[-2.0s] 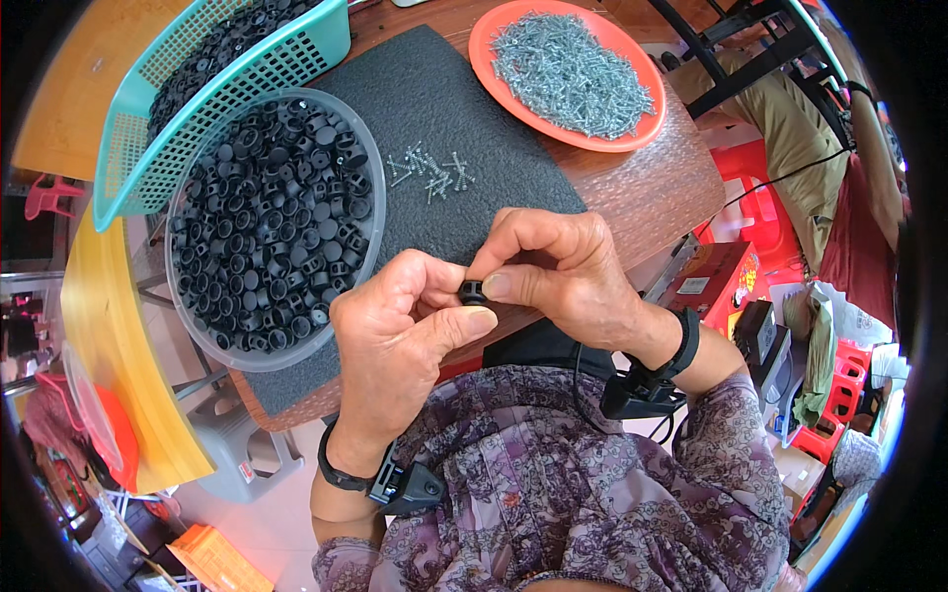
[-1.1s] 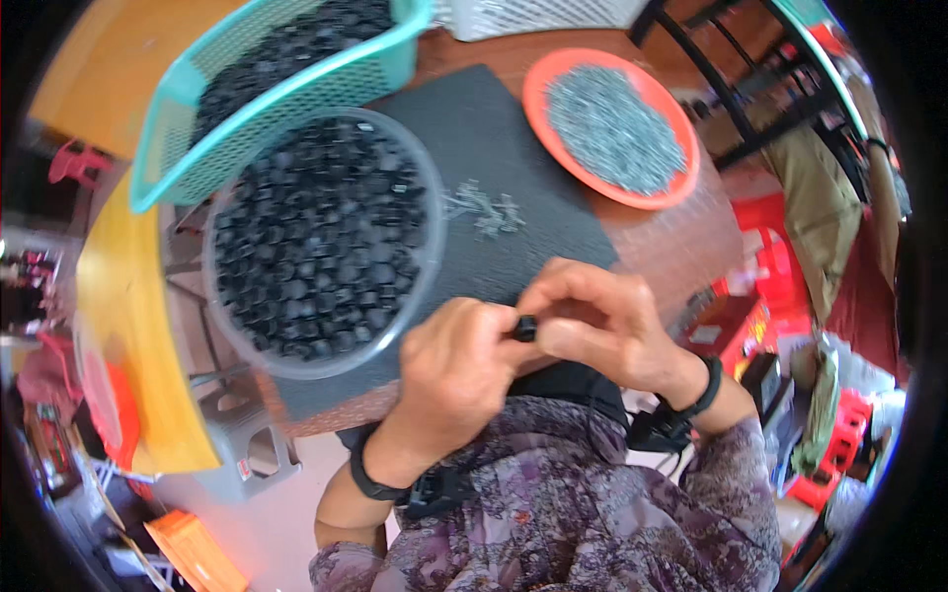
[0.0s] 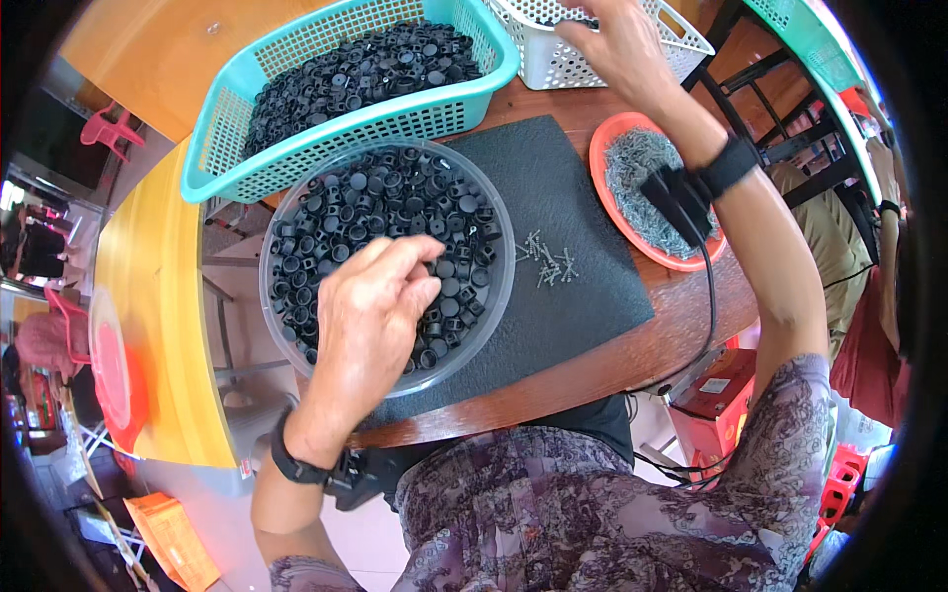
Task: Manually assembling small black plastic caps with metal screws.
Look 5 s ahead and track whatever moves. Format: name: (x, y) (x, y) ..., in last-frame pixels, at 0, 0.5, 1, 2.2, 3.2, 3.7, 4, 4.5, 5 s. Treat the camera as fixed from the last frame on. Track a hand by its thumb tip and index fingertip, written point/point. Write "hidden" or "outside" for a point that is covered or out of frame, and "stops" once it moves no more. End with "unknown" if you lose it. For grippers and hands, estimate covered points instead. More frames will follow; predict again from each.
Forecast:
small black plastic cap: hidden hidden hidden hidden (433, 281) (519, 341) (539, 357) (553, 350) (546, 354)
left hand: (428, 286)/(431, 255) (419, 264)/(442, 241) (415, 298)/(419, 283) (414, 255)/(421, 234) (430, 295)/(417, 276) (521, 360)/(518, 323) (546, 377)/(533, 332) (549, 367)/(539, 329) (546, 362)/(539, 342)
right hand: (560, 26)/(571, 2) (604, 215)/(602, 203) (609, 255)/(610, 244) (600, 279)/(601, 266) (587, 306)/(589, 290) (536, 349)/(540, 333) (555, 369)/(567, 352) (576, 368)/(575, 339) (602, 322)/(602, 302)

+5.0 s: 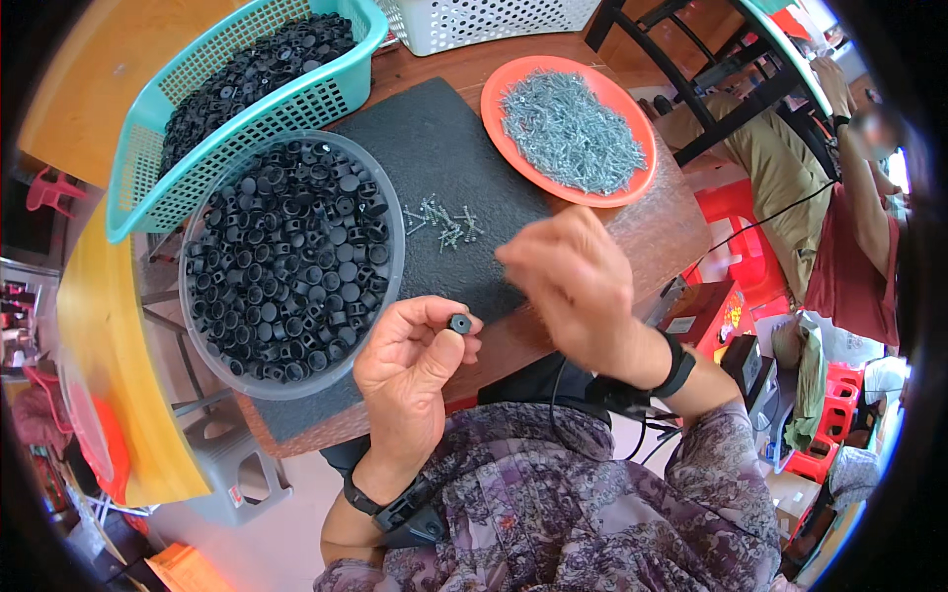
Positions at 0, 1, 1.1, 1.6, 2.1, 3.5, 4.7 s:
small black plastic cap: (459, 323) (467, 326) (467, 327) (467, 329) (465, 325) (476, 334) (458, 349)
metal screw: hidden hidden hidden (474, 210) (478, 321) hidden (474, 346)
left hand: (458, 332)/(451, 310) (467, 336)/(456, 312) (467, 337)/(457, 312) (469, 336)/(458, 315) (463, 338)/(453, 306) (476, 345)/(469, 319) (462, 362)/(450, 330)
right hand: (520, 277)/(512, 254) (496, 209)/(482, 202) (497, 211)/(483, 204) (499, 213)/(502, 206) (509, 310)/(506, 298) (505, 334)/(502, 324) (401, 203)/(395, 189)

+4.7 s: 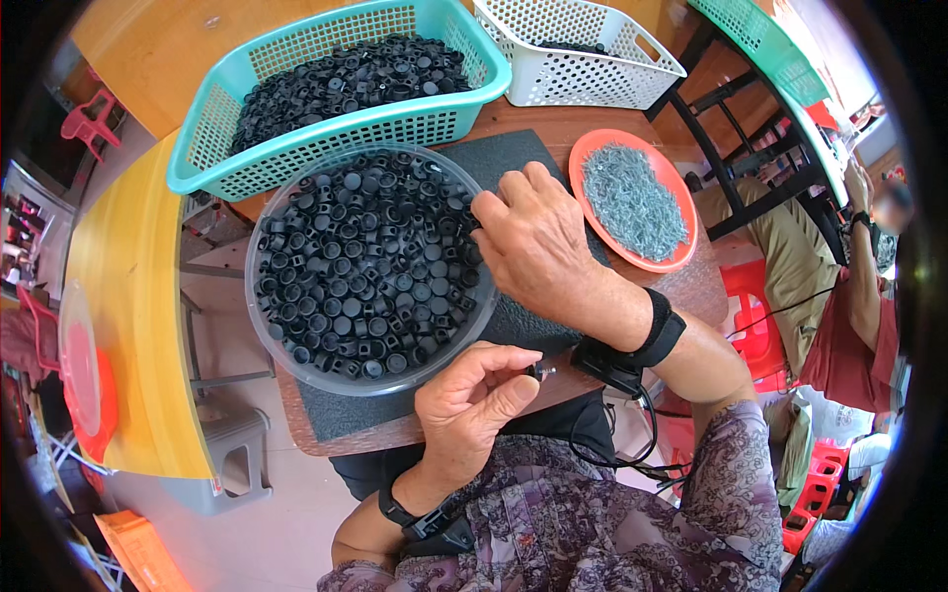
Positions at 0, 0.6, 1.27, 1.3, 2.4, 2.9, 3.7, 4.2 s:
small black plastic cap: (533, 371) (535, 372) (514, 355) (516, 352) (539, 351) (543, 352) stops
metal screw: (548, 370) (550, 370) (526, 354) (528, 351) (551, 349) hidden hidden hidden
small black plastic cap: hidden hidden (545, 333) (546, 337) (567, 337) (560, 339) (555, 344) (553, 350)
left hand: (536, 383)/(528, 354) (537, 382)/(532, 357) (518, 365)/(506, 342) (519, 362)/(507, 337) (540, 361)/(518, 334) (550, 366)/(534, 339) stops
right hand: (495, 236)/(495, 222) (488, 236)/(488, 230) (559, 338)/(566, 313) (563, 346)/(570, 319) (573, 349)/(561, 321) (580, 338)/(554, 317) (564, 351)/(556, 329) (561, 356)/(560, 338)

